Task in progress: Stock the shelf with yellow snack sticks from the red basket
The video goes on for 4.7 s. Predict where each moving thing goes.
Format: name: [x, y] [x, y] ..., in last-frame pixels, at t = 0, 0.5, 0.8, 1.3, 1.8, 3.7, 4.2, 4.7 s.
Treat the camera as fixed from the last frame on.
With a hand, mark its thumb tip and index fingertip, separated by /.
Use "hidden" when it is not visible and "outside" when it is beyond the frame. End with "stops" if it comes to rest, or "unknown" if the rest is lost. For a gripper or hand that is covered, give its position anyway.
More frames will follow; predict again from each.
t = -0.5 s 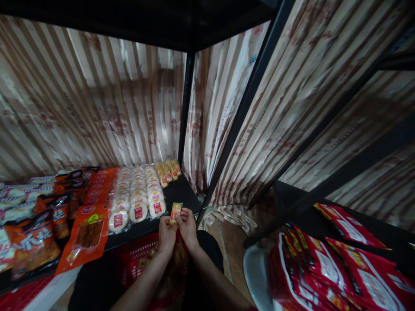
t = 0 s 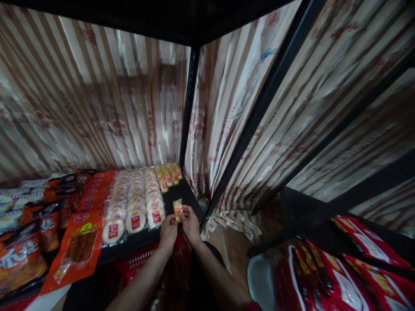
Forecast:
yellow wrapped snack stick: [178, 209] [178, 200] [176, 196] [175, 191] [174, 185] hidden [170, 182] [170, 182]
right hand: [181, 213]/[181, 208] [179, 208]/[179, 199] [177, 204]/[177, 195] [177, 198]/[177, 189] [176, 193]/[177, 184] unknown

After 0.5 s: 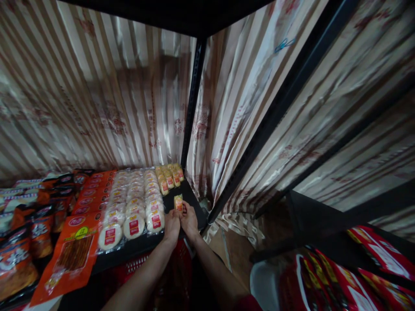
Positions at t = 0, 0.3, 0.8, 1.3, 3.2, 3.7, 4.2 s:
yellow wrapped snack stick: [179, 204] [177, 200] [176, 194] [175, 187] hidden [170, 184] [170, 184]
left hand: [177, 213]/[181, 211] [174, 206]/[178, 206] [174, 199]/[175, 198] [173, 194]/[173, 193] unknown
right hand: [180, 212]/[180, 203] [177, 207]/[177, 198] [178, 201]/[178, 192] [177, 196]/[178, 186] unknown

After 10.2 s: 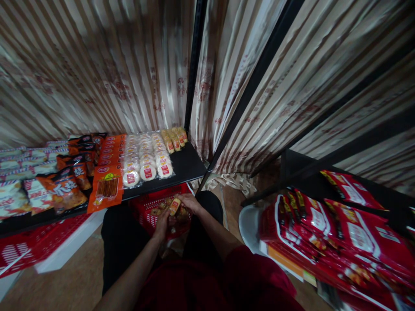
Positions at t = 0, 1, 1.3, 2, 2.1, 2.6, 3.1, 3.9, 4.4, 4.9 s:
yellow wrapped snack stick: [174, 206] [173, 207] [173, 206] [177, 198] [177, 195] [185, 182] [189, 169] [192, 153] [190, 143] [189, 138]
left hand: [170, 210]/[172, 210] [168, 200]/[167, 205] [170, 197]/[168, 203] [177, 192]/[174, 194] [178, 190]/[175, 191] [184, 178]/[181, 179] [189, 165]/[185, 167] [189, 156]/[190, 154] [190, 151]/[191, 147] [190, 146]/[190, 144]
right hand: [176, 195]/[177, 201] [179, 202]/[177, 204] [178, 203]/[177, 205] [179, 202]/[180, 203] [181, 200]/[180, 199] [186, 189]/[185, 184] [188, 176]/[189, 171] [193, 159]/[194, 154] [193, 152]/[193, 146] [191, 147]/[193, 139]

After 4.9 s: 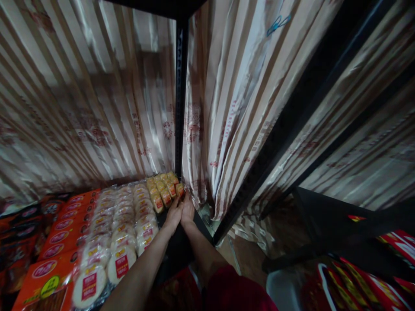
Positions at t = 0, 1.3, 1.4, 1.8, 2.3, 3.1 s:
left hand: [182, 203]/[182, 196] [179, 202]/[180, 199] [180, 202]/[181, 199] [183, 207]/[183, 202] [183, 225]/[184, 219] [185, 275]/[185, 261]
right hand: [184, 200]/[185, 189] [180, 200]/[178, 188] [180, 200]/[177, 189] [182, 206]/[175, 197] [184, 219]/[178, 214] [184, 263]/[174, 257]

